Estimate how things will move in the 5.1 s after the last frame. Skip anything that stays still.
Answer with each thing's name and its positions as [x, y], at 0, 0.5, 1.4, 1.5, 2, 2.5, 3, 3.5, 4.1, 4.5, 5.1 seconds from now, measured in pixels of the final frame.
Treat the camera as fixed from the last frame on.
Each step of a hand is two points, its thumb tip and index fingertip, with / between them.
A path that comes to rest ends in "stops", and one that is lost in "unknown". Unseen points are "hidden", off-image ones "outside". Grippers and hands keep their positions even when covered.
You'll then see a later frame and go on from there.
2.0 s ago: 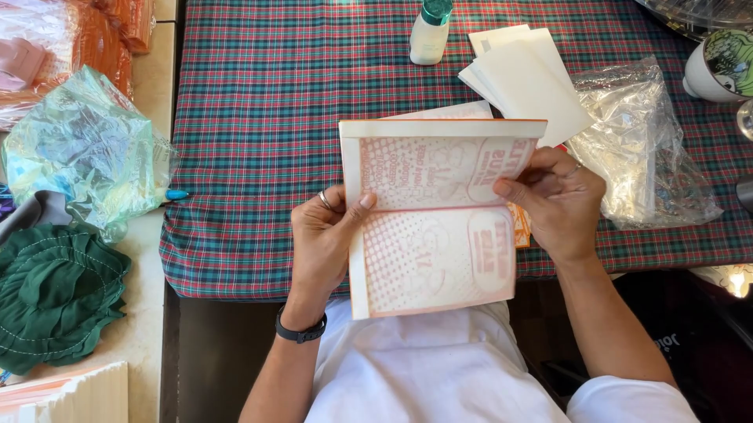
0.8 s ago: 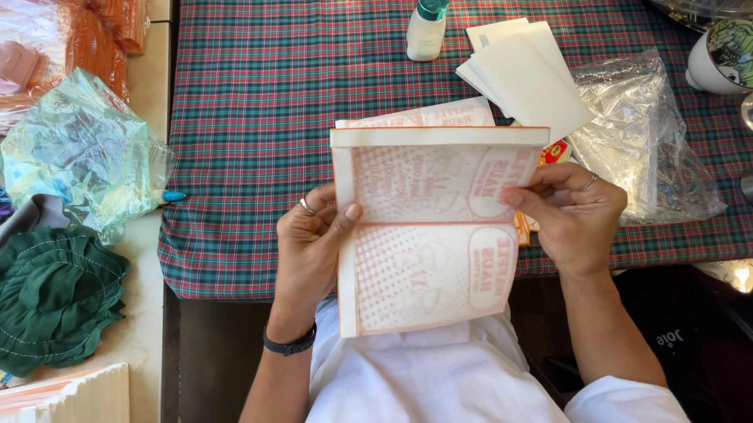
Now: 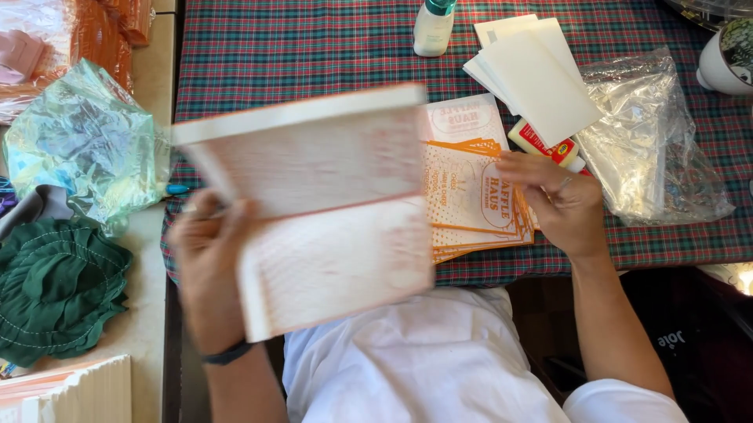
stack of orange folded waffle wrappers: [465, 211] [465, 211] [465, 211] [465, 211] [465, 211] [465, 211] [465, 211] [465, 211] [465, 211] [440, 222] [433, 201]
creased orange-printed waffle wrapper: [324, 211] [435, 218] [427, 218] [425, 218] [227, 192] [431, 220] [250, 184] [367, 222] [435, 208] [438, 220] [432, 196]
creased orange-printed waffle wrapper: hidden [447, 216] [434, 217] [437, 217] [464, 204] hidden hidden hidden hidden hidden hidden
creased orange-printed waffle wrapper: hidden hidden hidden hidden [233, 196] [442, 219] [478, 180] [496, 210] hidden hidden hidden
left hand: [251, 205]/[245, 205] [354, 204]/[358, 189] [350, 206]/[352, 186] [347, 204]/[352, 187] [160, 213]/[140, 211] [353, 206]/[357, 190] [191, 203]/[173, 194] [279, 201]/[278, 197] [361, 194]/[394, 172] [428, 235]/[414, 179] [459, 297]/[445, 318]
right hand: [517, 178]/[501, 173] [518, 189]/[529, 165] [504, 193]/[525, 179] [509, 195]/[524, 175] [525, 179]/[519, 182] [509, 192]/[530, 178] [563, 164]/[571, 144] [510, 192]/[501, 165] [515, 191]/[491, 185] [431, 248]/[429, 190] [442, 162]/[433, 124]

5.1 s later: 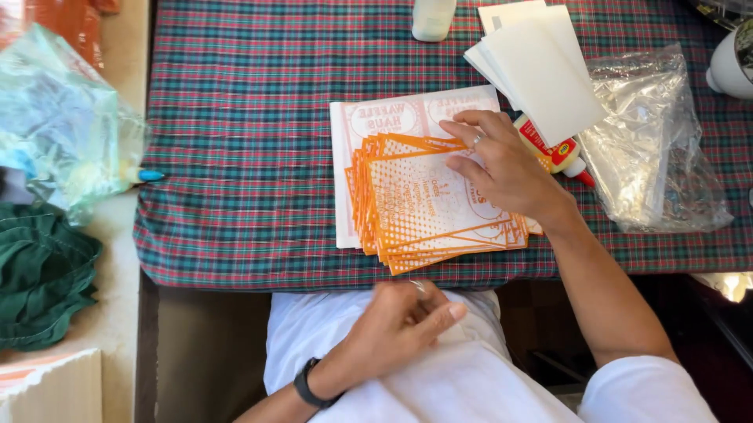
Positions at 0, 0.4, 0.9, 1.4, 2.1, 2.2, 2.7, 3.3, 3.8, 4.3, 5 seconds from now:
stack of orange folded waffle wrappers: [438, 202] [432, 208] [426, 158] [413, 120] [416, 149] [428, 143] [415, 140] [437, 141] [444, 182] [406, 256] [181, 235]
creased orange-printed waffle wrapper: [438, 197] [419, 207] hidden hidden hidden hidden hidden hidden hidden hidden hidden
left hand: [463, 308]/[447, 327] [432, 250]/[457, 256] [419, 236]/[413, 267] [403, 202]/[320, 76] [390, 193]/[309, 84] [417, 208]/[360, 108] [437, 210]/[351, 91] [430, 201]/[375, 90] [426, 212]/[379, 150] [339, 275]/[312, 231] [161, 270]/[163, 301]
right hand: [450, 162]/[443, 121] [421, 181]/[437, 160] [471, 198]/[494, 133] [427, 215]/[436, 134] [429, 209]/[441, 142] [433, 196]/[436, 146] [385, 332]/[375, 116] [617, 223]/[566, 45] [438, 278]/[517, 104] [408, 239]/[432, 187] [365, 207]/[359, 97]

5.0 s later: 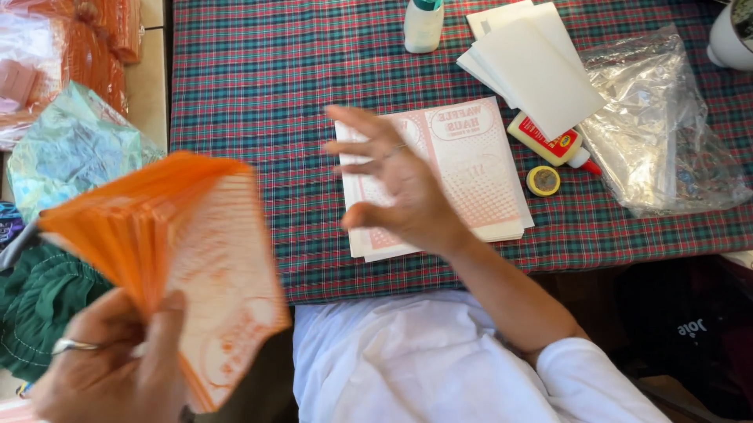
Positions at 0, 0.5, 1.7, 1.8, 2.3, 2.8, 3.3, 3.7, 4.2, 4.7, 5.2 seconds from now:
stack of orange folded waffle wrappers: [188, 258] [223, 230] [233, 204] [233, 204] [223, 222] [225, 225] [223, 227] [212, 198] [203, 199] stops
stack of flat pale Waffle Haus sheets: [438, 179] [415, 172] [414, 165] [433, 166] [416, 165] [403, 170] [403, 170] [403, 170] [403, 170] [403, 170] [397, 168]
white glue bottle with red label: [549, 140] [549, 140] [549, 140] [549, 140] [540, 134] [533, 129] [557, 142] [289, 202] [232, 225] [211, 217] [214, 214]
left hand: [174, 293]/[177, 321] [288, 228]/[249, 218] [375, 246]/[342, 199] [355, 232]/[316, 202] [240, 255]/[193, 236] [239, 252]/[189, 244] [247, 248]/[191, 242] [230, 216]/[187, 198] [218, 201]/[177, 183] [179, 199]/[159, 193] [349, 257]/[326, 198]
right hand: [349, 218]/[338, 116] [472, 215]/[485, 175] [467, 208]/[483, 163] [463, 183]/[473, 132] [473, 137]/[473, 117] [563, 160]/[566, 136] [598, 171]/[601, 150] [338, 217]/[339, 185] [280, 234]/[265, 217] [341, 211]/[337, 184] [476, 226]/[490, 163]

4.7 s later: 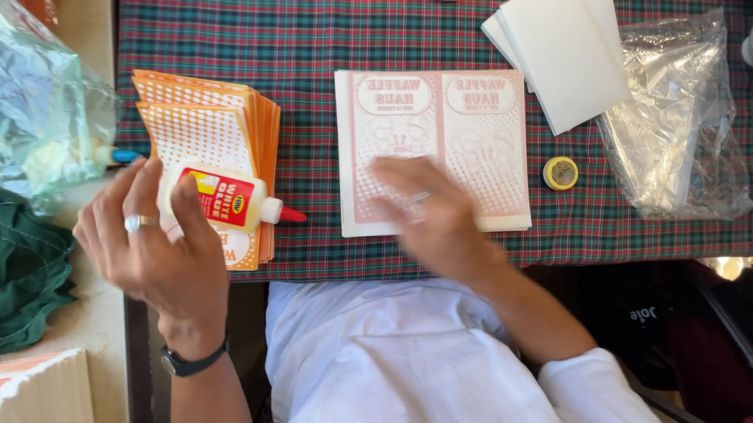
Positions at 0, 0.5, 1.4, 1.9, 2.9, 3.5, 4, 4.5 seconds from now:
white glue bottle with red label: [221, 197] [260, 182] stops
left hand: [187, 177]/[157, 164] [369, 247]/[352, 181] [379, 222]/[332, 139] [389, 161]/[344, 117] [450, 231]/[476, 186] [397, 216]/[345, 125] [366, 229]/[365, 158] [374, 229]/[363, 202]
right hand: [374, 200]/[375, 170] [512, 226]/[542, 161] [514, 101]/[518, 67] [521, 149]/[517, 124] [459, 109]/[479, 59] [519, 163]/[538, 108] [506, 235]/[522, 192] [508, 233]/[520, 195]

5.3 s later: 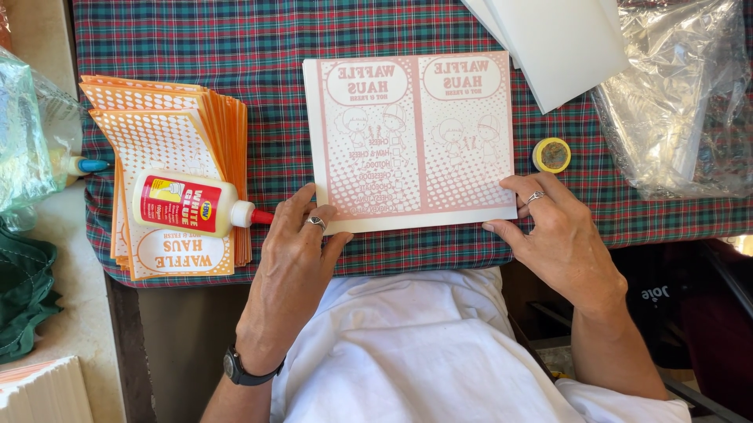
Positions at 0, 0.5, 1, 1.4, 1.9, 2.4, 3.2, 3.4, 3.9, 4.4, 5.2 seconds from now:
left hand: [345, 232]/[334, 214] [352, 230]/[336, 216] [350, 229]/[336, 223] [353, 232]/[330, 216] [355, 233]/[333, 212] [359, 233]/[333, 216] [344, 230]/[334, 222] [344, 229]/[334, 221] [350, 233]/[334, 222] [341, 210]/[332, 219] [337, 210]/[311, 210]
right hand: [493, 226]/[502, 186] [476, 218]/[504, 178] [431, 225]/[436, 208] [431, 224]/[435, 208] [433, 215]/[433, 206] [427, 211]/[437, 212] [432, 216]/[434, 218] [432, 218]/[435, 220] [433, 205]/[441, 211] [433, 197]/[441, 201] [432, 199]/[436, 199]

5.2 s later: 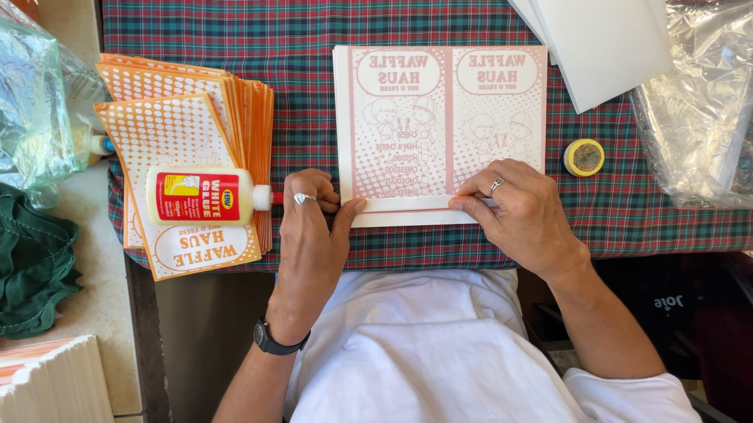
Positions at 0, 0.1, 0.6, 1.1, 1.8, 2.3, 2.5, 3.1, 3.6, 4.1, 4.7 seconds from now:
small round yellow cap: [584, 156] [584, 156] [584, 156] [584, 156] [584, 156] [584, 156] [584, 156] [584, 156] [584, 156] [584, 153] [480, 213]
left hand: [356, 200]/[330, 198] [356, 198]/[351, 197] [352, 207]/[378, 207] [374, 224]/[382, 210] [439, 264]/[442, 201] [450, 275]/[461, 202] [450, 275]/[461, 201] [447, 275]/[461, 201] [448, 274]/[461, 201] [445, 272]/[460, 200] [441, 270]/[458, 197]
right hand: [454, 193]/[458, 194] [454, 194]/[458, 192] [458, 195]/[461, 198] [459, 193]/[460, 197] [481, 200]/[492, 197] [476, 200]/[492, 197] [499, 203]/[510, 199] [502, 199]/[519, 192] [519, 194]/[525, 191] [571, 167]/[595, 156] [480, 224]/[485, 213]

